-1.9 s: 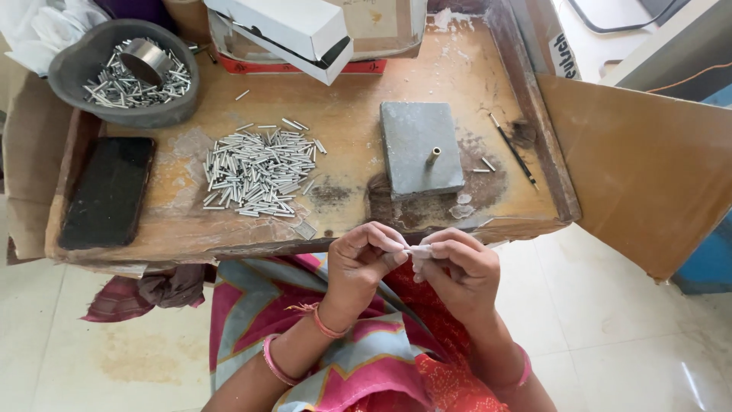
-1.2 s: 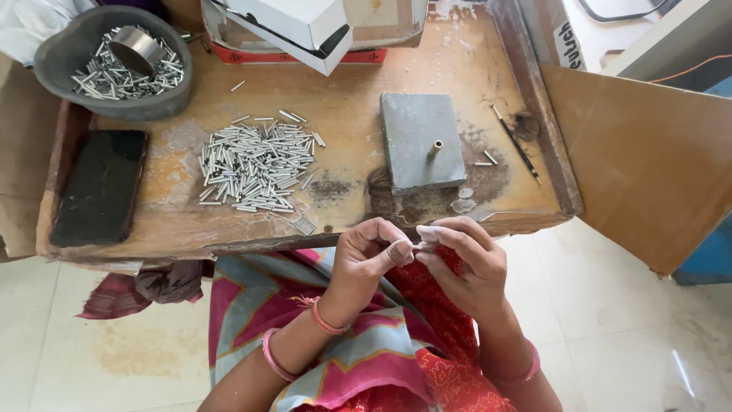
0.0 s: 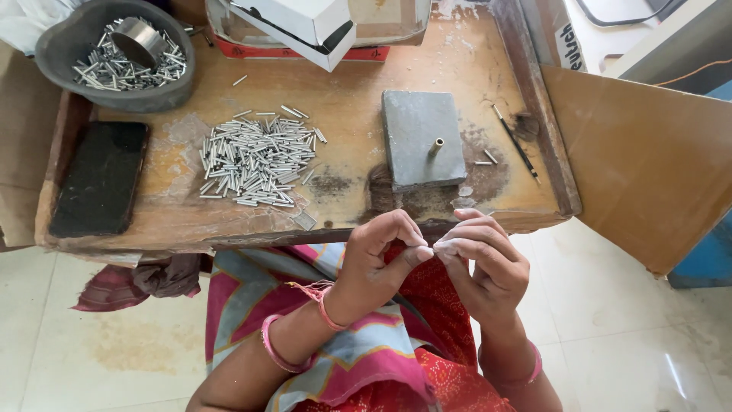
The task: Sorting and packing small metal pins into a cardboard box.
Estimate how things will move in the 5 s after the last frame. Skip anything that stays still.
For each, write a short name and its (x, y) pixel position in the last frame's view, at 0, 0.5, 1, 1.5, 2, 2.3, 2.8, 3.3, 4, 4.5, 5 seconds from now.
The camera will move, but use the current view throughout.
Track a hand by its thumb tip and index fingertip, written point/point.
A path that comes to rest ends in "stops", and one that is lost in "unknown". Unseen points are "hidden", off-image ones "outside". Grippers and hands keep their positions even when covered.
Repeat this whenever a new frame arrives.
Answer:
small metal pin: (433, 250) (426, 229) (453, 195) (477, 163) stops
left hand: (430, 252)/(414, 251) (421, 233)/(411, 240) (414, 222)/(374, 166) (346, 145)/(372, 146) (369, 185)/(368, 176) (371, 184)/(370, 177) (387, 208)/(390, 204) (365, 183)/(361, 183) (368, 193)/(369, 175) (381, 213)/(383, 188) (390, 210)/(387, 210)
right hand: (438, 248)/(445, 245) (427, 224)/(431, 223) (489, 163)/(500, 153) (381, 186)/(377, 175) (381, 186)/(381, 174) (402, 174)/(403, 170) (401, 225)/(399, 209) (400, 195)/(399, 185) (378, 186)/(378, 178) (406, 196)/(403, 199) (391, 245)/(397, 234)

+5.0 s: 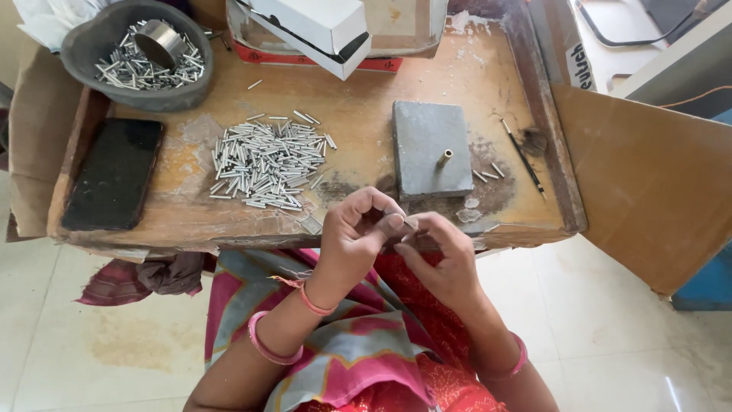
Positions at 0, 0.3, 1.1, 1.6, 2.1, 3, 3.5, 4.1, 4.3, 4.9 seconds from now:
upright brass tube tool: (445, 158) (445, 158) (418, 176) (409, 180) (413, 181) stops
left hand: (397, 219)/(393, 219) (430, 233)/(429, 237) (420, 186)/(414, 176) (418, 187)/(412, 178) (418, 188)/(412, 180) (421, 214)/(416, 216) (403, 252)/(396, 252) (303, 193)/(300, 186) (325, 198)/(326, 193) (397, 237)/(405, 227)
right hand: (396, 254)/(402, 243) (435, 239)/(444, 239) (447, 188)/(446, 186) (429, 175)/(423, 165) (432, 193)/(425, 162) (452, 204)/(449, 203) (410, 255)/(417, 244) (411, 235)/(412, 230) (412, 230)/(414, 225) (423, 234)/(417, 230)

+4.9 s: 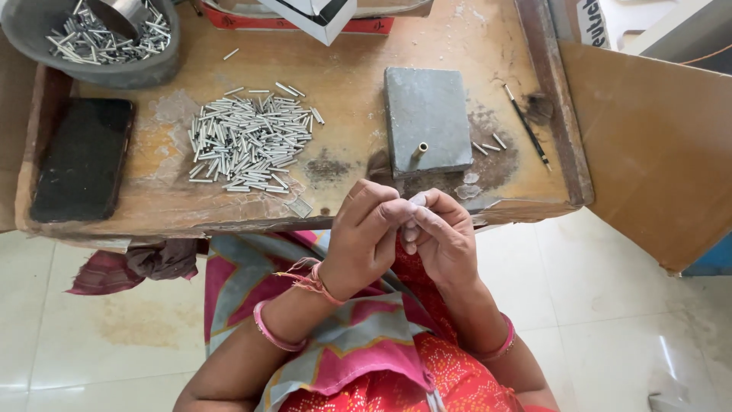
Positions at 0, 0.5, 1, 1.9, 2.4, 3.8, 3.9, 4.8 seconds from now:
small metal pin: (413, 207) (413, 224) (413, 227) (411, 224) (410, 228) (415, 232) (416, 234) (421, 244)
left hand: (396, 214)/(405, 204) (405, 235)/(413, 219) (409, 233)/(398, 227) (406, 230)/(395, 226) (407, 233)/(396, 229) (412, 234)/(403, 236) (415, 237)/(402, 234) (419, 244)/(403, 243)
right hand: (424, 210)/(418, 206) (424, 234)/(421, 223) (432, 232)/(431, 225) (427, 228)/(429, 225) (429, 231)/(428, 224) (422, 235)/(429, 230) (421, 234)/(426, 227) (425, 243)/(436, 240)

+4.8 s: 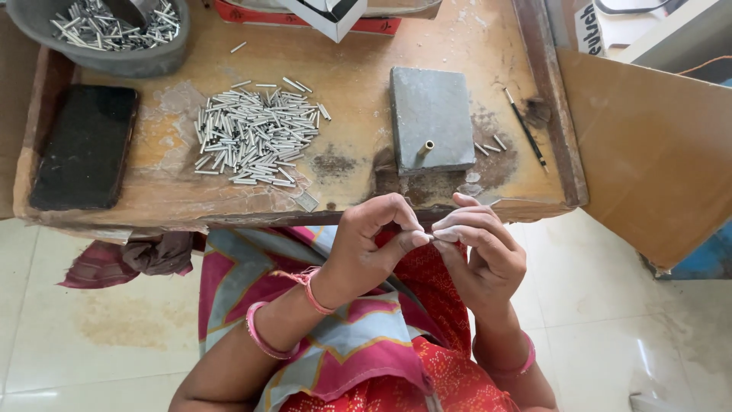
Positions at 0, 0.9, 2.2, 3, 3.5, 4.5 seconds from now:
small metal pin: (431, 237) (427, 261) (492, 132) stops
left hand: (426, 237)/(410, 236) (424, 266)/(405, 263) (361, 118)/(386, 118) (381, 164)/(378, 156) (401, 201)/(408, 194) (287, 164)/(291, 155)
right hand: (432, 237)/(444, 234) (438, 267)/(440, 261) (417, 157)/(419, 151) (397, 160)/(397, 147) (421, 202)/(414, 200) (415, 205)/(416, 202)

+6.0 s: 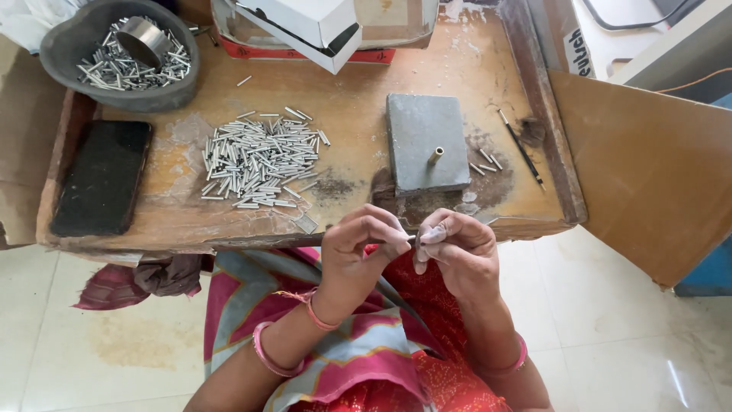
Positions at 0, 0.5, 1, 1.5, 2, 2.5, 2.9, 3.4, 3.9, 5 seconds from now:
small metal pin: (411, 237) (411, 245) (410, 240) (419, 245) (423, 247) (419, 230) (451, 183) (467, 152) stops
left hand: (403, 249)/(401, 244) (408, 252)/(397, 249) (406, 250)/(398, 246) (408, 247)/(404, 245) (418, 253)/(409, 246) (419, 237)/(412, 242) (422, 226)/(399, 180) (378, 169)/(393, 159) (370, 195)/(376, 181) (395, 234)/(391, 237)
right hand: (434, 247)/(433, 239) (428, 248)/(426, 241) (421, 247)/(419, 237) (428, 250)/(432, 229) (431, 248)/(439, 243) (422, 238)/(430, 232) (460, 183)/(467, 183) (398, 201)/(394, 193) (391, 197)/(392, 188) (403, 242)/(411, 228)

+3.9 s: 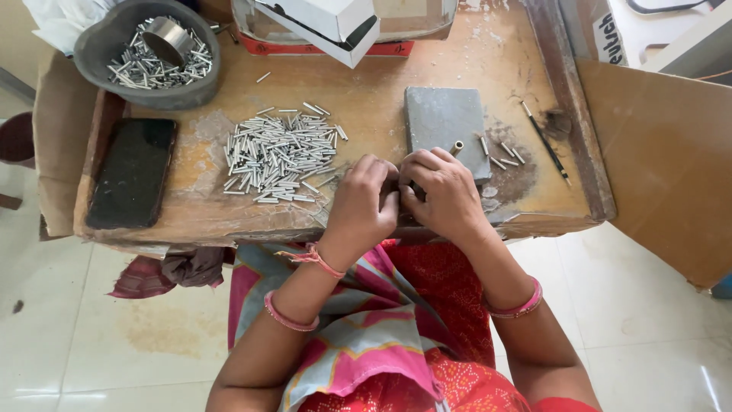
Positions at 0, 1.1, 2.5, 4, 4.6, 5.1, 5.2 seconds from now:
small metal pin: hidden hidden (430, 234) (427, 245) (427, 248) (431, 250) (434, 253)
left hand: (385, 190)/(391, 176) (409, 229)/(405, 233) (421, 240)/(430, 230) (421, 251)/(414, 248) (422, 253)/(416, 251) (427, 255)/(418, 251) (427, 257)/(418, 254)
right hand: (406, 193)/(407, 184) (417, 237)/(426, 223) (443, 233)/(437, 230) (437, 250)/(440, 247) (441, 250)/(440, 240) (443, 251)/(450, 244) (444, 253)/(451, 248)

